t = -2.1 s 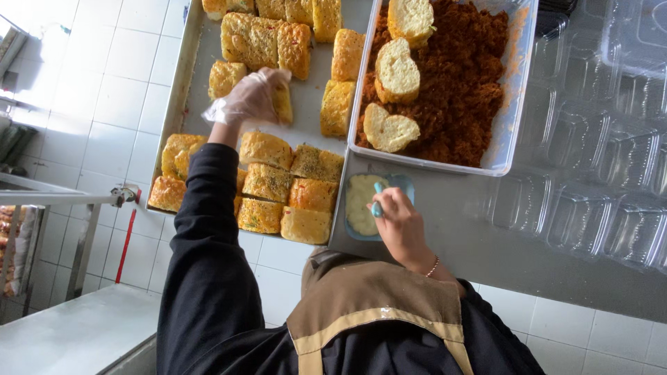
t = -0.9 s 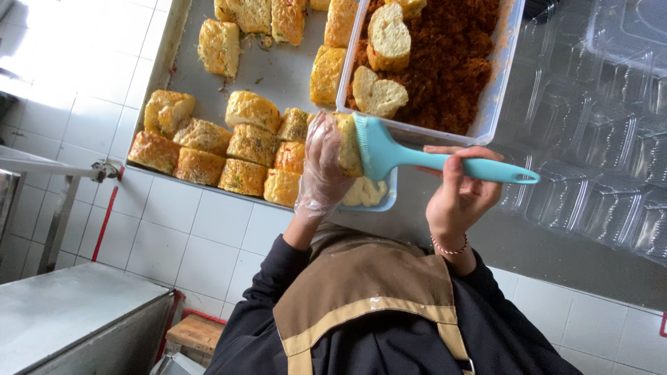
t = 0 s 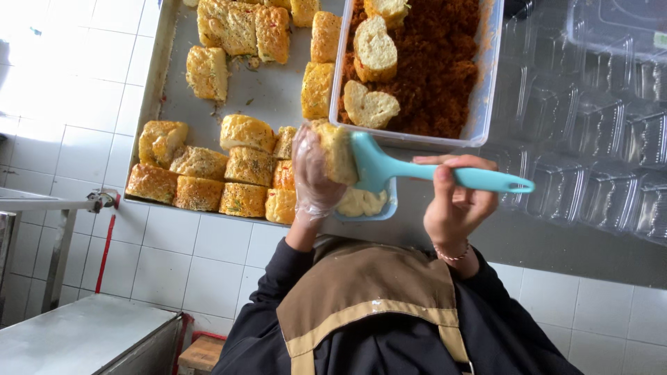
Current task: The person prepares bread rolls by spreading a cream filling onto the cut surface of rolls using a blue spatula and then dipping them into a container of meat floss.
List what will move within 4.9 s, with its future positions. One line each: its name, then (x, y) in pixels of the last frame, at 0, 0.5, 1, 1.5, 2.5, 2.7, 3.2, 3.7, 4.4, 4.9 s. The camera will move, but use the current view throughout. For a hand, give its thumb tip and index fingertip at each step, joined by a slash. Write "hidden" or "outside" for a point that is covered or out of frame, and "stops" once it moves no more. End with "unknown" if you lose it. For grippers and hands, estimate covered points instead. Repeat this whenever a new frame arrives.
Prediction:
turquoise silicone brush: (427, 173) (422, 161) (431, 152) (427, 156) (448, 167) (430, 185) (426, 184) (446, 184) (564, 197) (527, 182)
golden bread roll slice: (333, 153) (329, 156) (344, 159) (332, 161) (337, 178) (337, 159) (330, 165) (358, 169) (435, 116) (435, 116)
left hand: (358, 167)/(316, 150) (361, 167)/(312, 154) (373, 191)/(301, 135) (348, 200)/(279, 121) (340, 212)/(308, 127) (354, 197)/(301, 126) (337, 202)/(302, 127) (366, 208)/(326, 114) (412, 98)/(394, 20) (314, 127)/(316, 72)
right hand: (451, 166)/(458, 160) (455, 157)/(458, 150) (464, 146)/(466, 140) (464, 149)/(466, 141) (472, 164)/(480, 156) (458, 178)/(463, 170) (449, 177)/(452, 170) (476, 181)/(477, 175) (608, 217)/(606, 215) (564, 190)/(565, 189)

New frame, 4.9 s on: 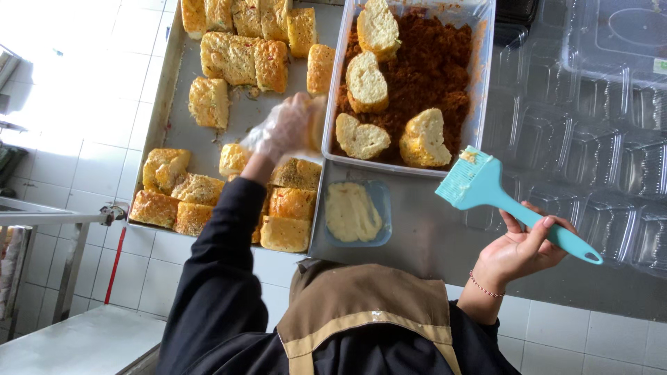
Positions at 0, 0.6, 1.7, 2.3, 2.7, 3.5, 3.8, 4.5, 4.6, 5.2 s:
turquoise silicone brush: (516, 208) (368, 210) (420, 202) (397, 205) (425, 203) (399, 202) (422, 199) (418, 191) (419, 196) (408, 227)
golden bread roll slice: (312, 123) (247, 105) (322, 191) (297, 194) (315, 200) (314, 200) (316, 205) (322, 203) (314, 200) (309, 197)
left hand: (309, 148)/(311, 95) (241, 93)/(242, 89) (357, 194)/(328, 172) (330, 197)/(253, 204) (342, 210)/(293, 187) (353, 212)/(305, 185) (344, 213)/(288, 203) (355, 214)/(310, 204) (344, 211)/(293, 198) (351, 213)/(300, 191)
right hand: (551, 218)/(553, 216) (376, 199)/(378, 197) (458, 195)/(460, 187) (417, 195)/(416, 193) (454, 196)/(457, 192) (430, 198)/(432, 188) (447, 195)/(452, 186) (452, 192)/(458, 182) (448, 190)/(454, 183) (436, 224)/(444, 216)

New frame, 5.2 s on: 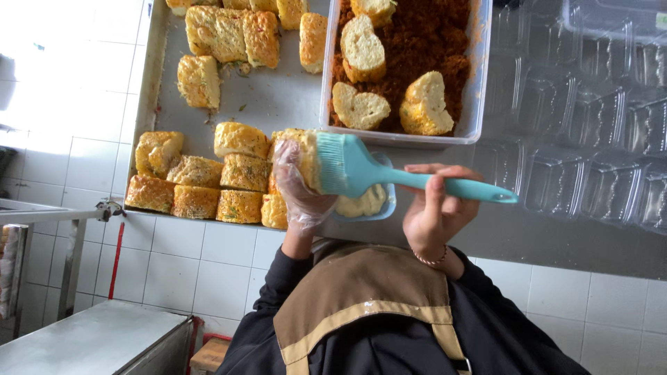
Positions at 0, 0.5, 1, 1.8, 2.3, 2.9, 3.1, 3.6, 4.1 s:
turquoise silicone brush: (409, 180) (433, 154) (429, 146) (435, 167) (417, 177) (422, 172) (449, 170) (415, 179) (409, 189)
golden bread roll slice: (305, 160) (311, 164) (346, 155) (307, 158) (328, 149) (331, 164) (320, 164) (320, 144) (313, 151)
left hand: (350, 177)/(295, 154) (343, 180)/(269, 167) (361, 197)/(283, 127) (299, 188)/(274, 115) (340, 189)/(298, 113) (344, 208)/(297, 115) (338, 203)/(291, 123) (321, 181)/(291, 111) (311, 183)/(286, 110)
right hand: (437, 174)/(445, 166) (459, 150)/(469, 140) (461, 134)/(462, 130) (456, 156)/(457, 149) (448, 166)/(454, 159) (433, 169)/(437, 165) (461, 167)/(465, 163) (441, 169)/(447, 159) (437, 178)/(441, 175)

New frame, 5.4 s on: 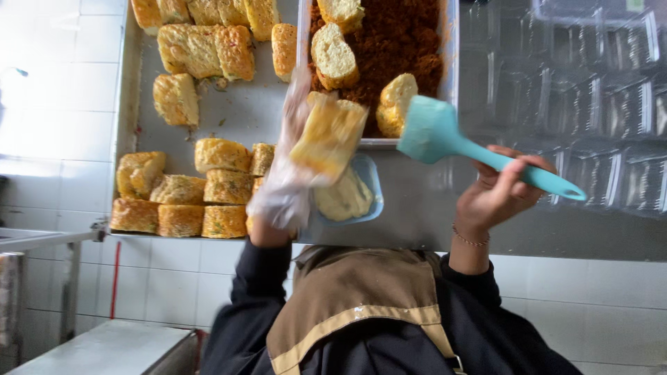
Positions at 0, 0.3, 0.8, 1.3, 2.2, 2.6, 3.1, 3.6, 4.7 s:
turquoise silicone brush: (485, 155) (543, 176) (518, 160) (467, 149) (349, 178) (435, 148) (411, 177) (399, 175) (407, 170)
golden bread roll slice: (328, 139) (389, 39) stops
golden bread roll slice: (176, 99) (176, 99) (176, 99) (154, 80) (65, 103) (234, 173) (281, 179) (269, 165) (244, 180)
left hand: (321, 178)/(305, 81) (409, 44)/outside (277, 39)/outside (200, 111)/(162, 66) (58, 123)/(81, 90) (259, 172)/(209, 150) (342, 181)/(278, 167) (337, 169)/(269, 150) (299, 175)/(214, 185)
right hand: (517, 161)/(524, 155) (582, 187)/(587, 182) (555, 167)/(556, 167) (496, 148)/(500, 149) (349, 169)/(352, 169) (458, 135)/(464, 127) (450, 164)/(459, 155) (429, 165)/(436, 156) (427, 160)/(431, 156)

